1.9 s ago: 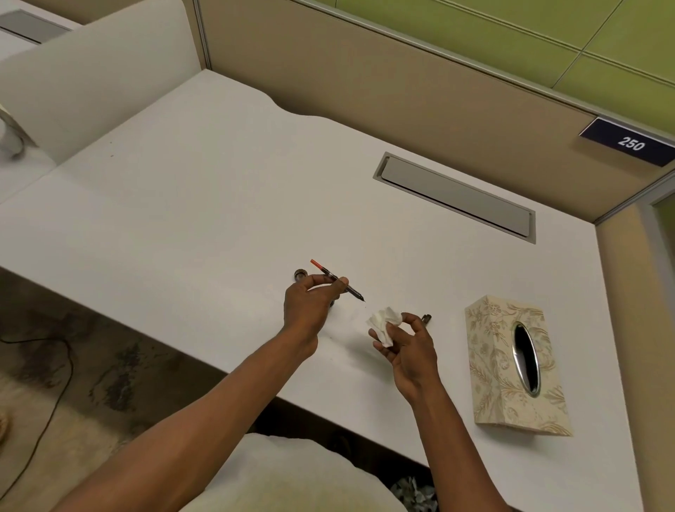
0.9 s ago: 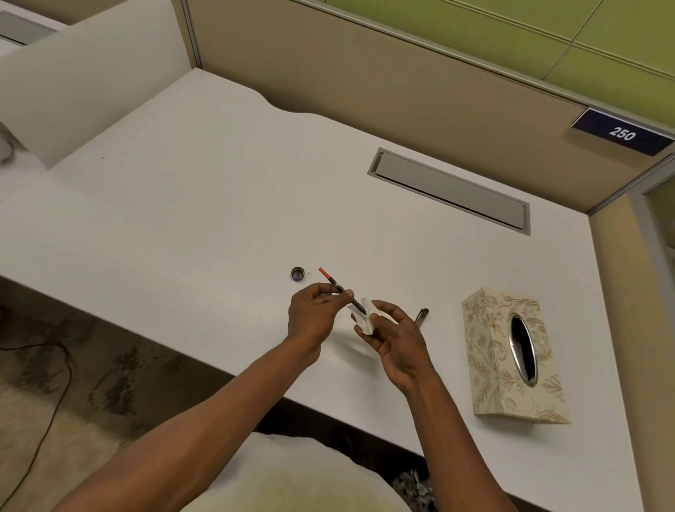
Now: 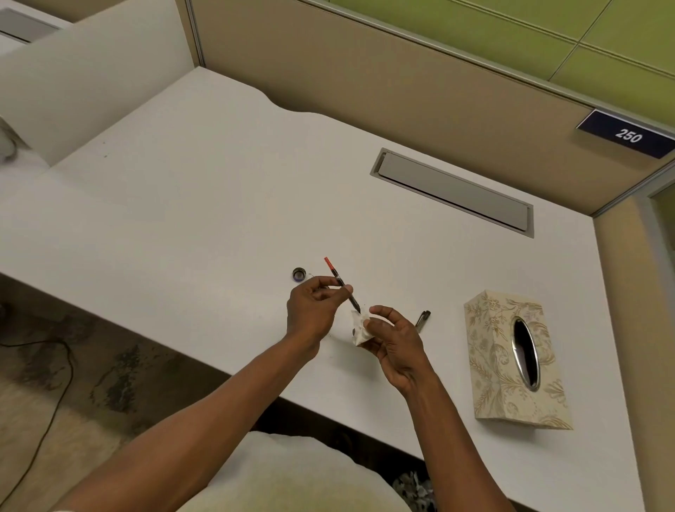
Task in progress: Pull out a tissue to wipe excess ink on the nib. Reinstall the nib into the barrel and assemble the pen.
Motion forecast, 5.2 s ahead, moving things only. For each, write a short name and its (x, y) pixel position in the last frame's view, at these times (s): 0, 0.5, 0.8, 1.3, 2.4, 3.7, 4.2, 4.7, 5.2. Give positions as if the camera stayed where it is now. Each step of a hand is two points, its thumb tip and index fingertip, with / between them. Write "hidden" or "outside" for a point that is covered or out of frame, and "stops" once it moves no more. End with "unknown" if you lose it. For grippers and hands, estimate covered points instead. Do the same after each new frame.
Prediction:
black pen nib section with red converter: (348, 293) (362, 307) (362, 307) (354, 307) (358, 311) (364, 326) stops
silver pen barrel: hidden (394, 342) hidden hidden (390, 279) (382, 255) (373, 273) stops
crumpled white tissue: (361, 328) (372, 314) (354, 312) (344, 315) (346, 317) (350, 329) stops
left hand: (351, 286)/(343, 285) (366, 300)/(363, 300) (366, 299)/(364, 300) (359, 297)/(355, 297) (361, 305)/(359, 301) (371, 315)/(368, 310) (369, 301)/(365, 313) (367, 312)/(369, 313) (365, 310)/(370, 315)
right hand: (364, 324)/(368, 312) (374, 302)/(369, 299) (363, 304)/(365, 296) (374, 306)/(376, 301) (395, 288)/(391, 277) (379, 256)/(370, 252) (368, 270)/(374, 248) (371, 271)/(376, 249) (372, 278)/(371, 249)

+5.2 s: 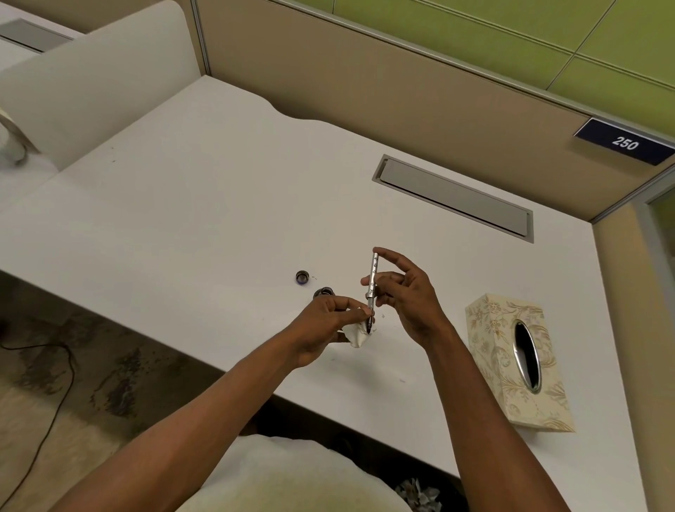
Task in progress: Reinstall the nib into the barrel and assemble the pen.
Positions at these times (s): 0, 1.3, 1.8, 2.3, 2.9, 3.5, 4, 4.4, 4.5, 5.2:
right hand: (375, 280)/(373, 252) (365, 287)/(369, 261) (369, 289)/(370, 261) (366, 288)/(369, 263) (371, 288)/(369, 263) (369, 288)/(369, 261) (367, 286)/(367, 258) stops

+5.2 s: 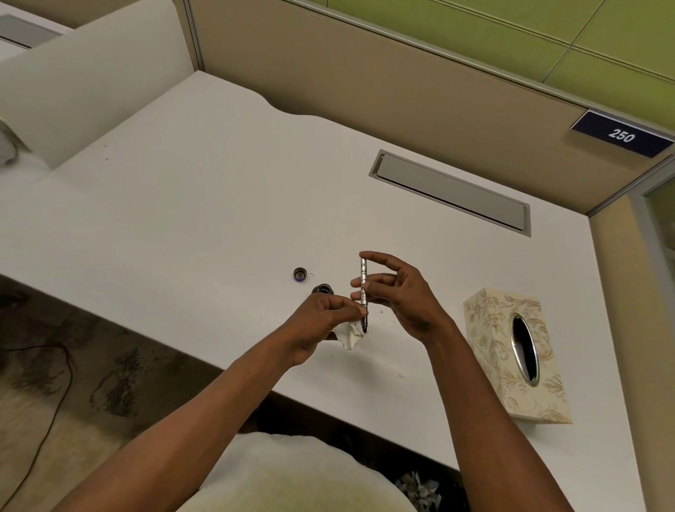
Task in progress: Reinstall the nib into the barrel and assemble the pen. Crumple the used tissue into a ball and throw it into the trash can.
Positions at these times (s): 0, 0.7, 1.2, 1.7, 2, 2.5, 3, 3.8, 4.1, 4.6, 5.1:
black pen nib section with red converter: (364, 323) (365, 325) (385, 300) (396, 293) (384, 300) (379, 301) stops
silver pen barrel: (363, 282) (362, 284) (389, 281) (390, 320) (378, 326) stops
crumpled white tissue: (348, 335) (350, 335) (345, 322) (345, 342) (341, 344) (339, 343) (340, 341) (343, 342) (354, 344) (371, 377) (425, 431)
left hand: (362, 311)/(367, 316) (364, 311)/(369, 319) (348, 301)/(359, 302) (345, 330)/(352, 326) (340, 334)/(346, 330) (340, 332)/(345, 328) (339, 331)/(345, 327) (342, 332)/(346, 327) (341, 333)/(353, 325) (362, 375)/(376, 358) (433, 420)/(435, 417)
right hand: (365, 287)/(361, 256) (357, 288)/(363, 254) (389, 287)/(384, 268) (384, 318)/(390, 316) (374, 326)/(379, 328) (368, 324)/(376, 328) (367, 322)/(378, 328) (349, 338)/(351, 334) (358, 350)/(364, 343) (368, 385)/(377, 378) (430, 432)/(429, 421)

